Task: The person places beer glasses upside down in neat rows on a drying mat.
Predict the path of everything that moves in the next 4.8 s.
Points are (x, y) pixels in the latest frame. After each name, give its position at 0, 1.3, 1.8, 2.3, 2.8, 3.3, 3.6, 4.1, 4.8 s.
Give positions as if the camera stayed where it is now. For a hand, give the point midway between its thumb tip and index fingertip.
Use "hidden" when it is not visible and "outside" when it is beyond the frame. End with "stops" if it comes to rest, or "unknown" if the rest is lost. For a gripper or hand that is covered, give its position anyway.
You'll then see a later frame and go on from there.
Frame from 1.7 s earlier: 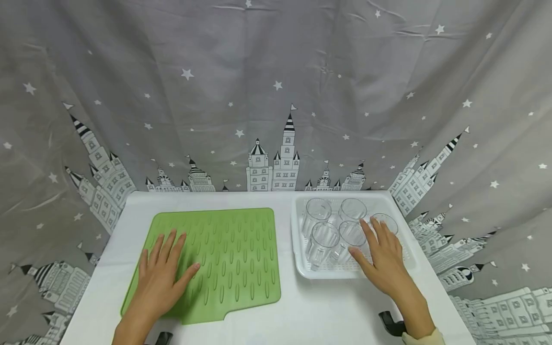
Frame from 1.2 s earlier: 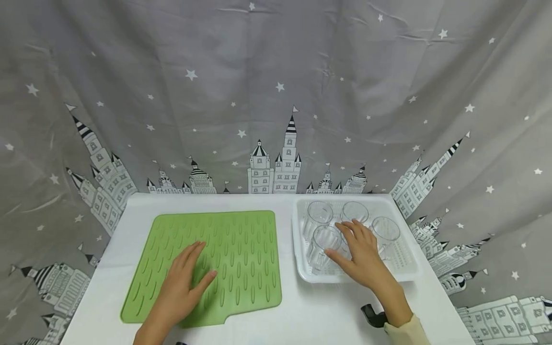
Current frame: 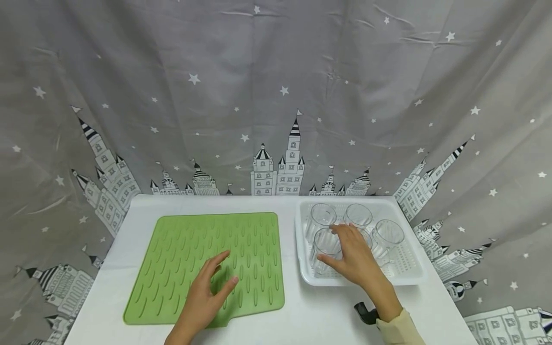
clear glass beer mug: (325, 249) (311, 240) (285, 248) (264, 264) (260, 273) (262, 273) (262, 272) (266, 270) (237, 277)
left hand: (224, 262) (238, 265) (247, 267) (253, 273) (255, 278) (253, 278) (247, 276) (243, 275) (232, 269)
right hand: (314, 240) (297, 230) (270, 240) (249, 256) (242, 268) (248, 266) (259, 261) (276, 257) (280, 260)

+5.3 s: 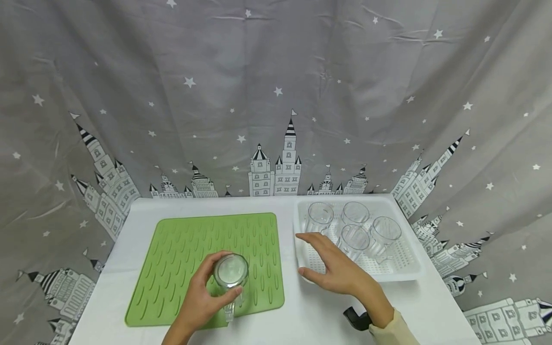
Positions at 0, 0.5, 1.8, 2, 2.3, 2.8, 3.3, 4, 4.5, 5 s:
clear glass beer mug: (231, 277) (226, 276) (199, 257) (194, 249) (185, 236) (170, 223) stops
left hand: (227, 268) (222, 266) (193, 247) (187, 239) (178, 227) (160, 214) (160, 211) (158, 209) (147, 240) (162, 272)
right hand: (288, 251) (326, 229) stops

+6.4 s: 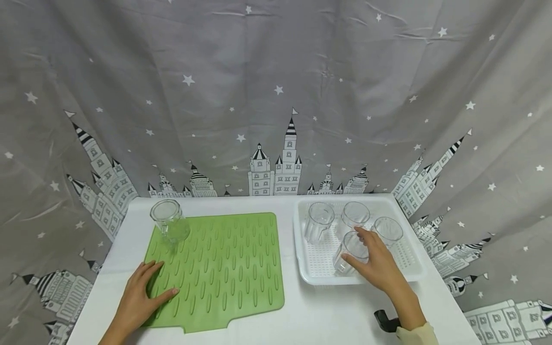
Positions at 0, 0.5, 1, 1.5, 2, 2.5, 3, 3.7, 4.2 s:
clear glass beer mug: (352, 252) (357, 243) (362, 237) (356, 235) (323, 234) (285, 235) (260, 239) (255, 239) (255, 244)
left hand: (160, 273) (161, 273) (161, 274) (160, 274) (160, 274) (160, 274) (160, 274) (176, 271) (235, 260)
right hand: (339, 240) (344, 232) (347, 225) (339, 224) (305, 226) (265, 228) (240, 232) (235, 233) (235, 237)

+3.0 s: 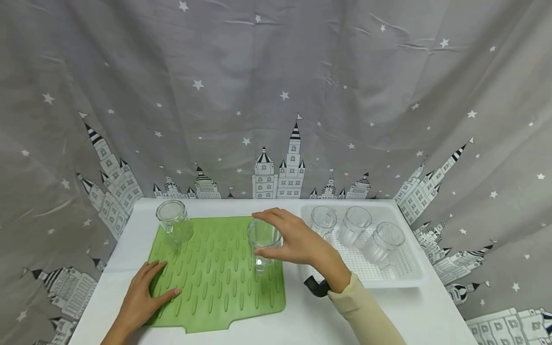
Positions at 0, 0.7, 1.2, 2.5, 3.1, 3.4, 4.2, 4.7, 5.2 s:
clear glass beer mug: (264, 240) (259, 239) (259, 245) (256, 252) (258, 256) (263, 255) (239, 258) stops
left hand: (163, 274) (180, 271) (238, 261) (249, 262) (239, 261) (235, 258) (232, 249) stops
right hand: (245, 233) (240, 233) (239, 237) (238, 245) (260, 243) (269, 247) (271, 250) (284, 228) (300, 213)

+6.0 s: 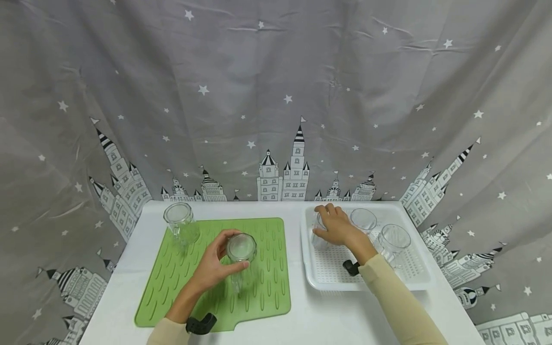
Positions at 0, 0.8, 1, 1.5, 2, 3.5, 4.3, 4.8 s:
clear glass beer mug: (241, 255) (229, 222) stops
left hand: (235, 247) (222, 214) (221, 213) (219, 209) (217, 206) (168, 270) (168, 284) (168, 283)

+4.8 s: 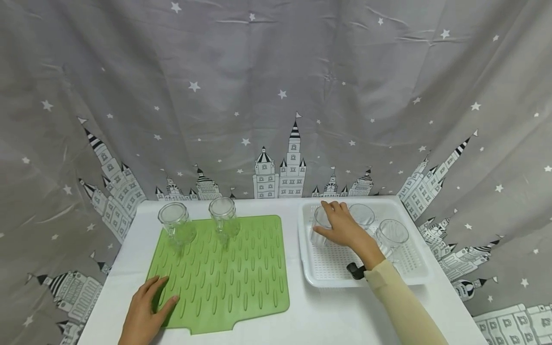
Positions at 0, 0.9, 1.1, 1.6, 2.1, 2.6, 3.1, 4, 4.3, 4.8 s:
clear glass beer mug: (323, 224) (329, 215) (331, 212) (333, 210) (325, 213) (288, 228) (251, 249) (239, 252) (240, 254) (239, 258)
right hand: (308, 213) (313, 205) (315, 202) (316, 200) (308, 203) (268, 221) (229, 241) (216, 246) (217, 247) (217, 252)

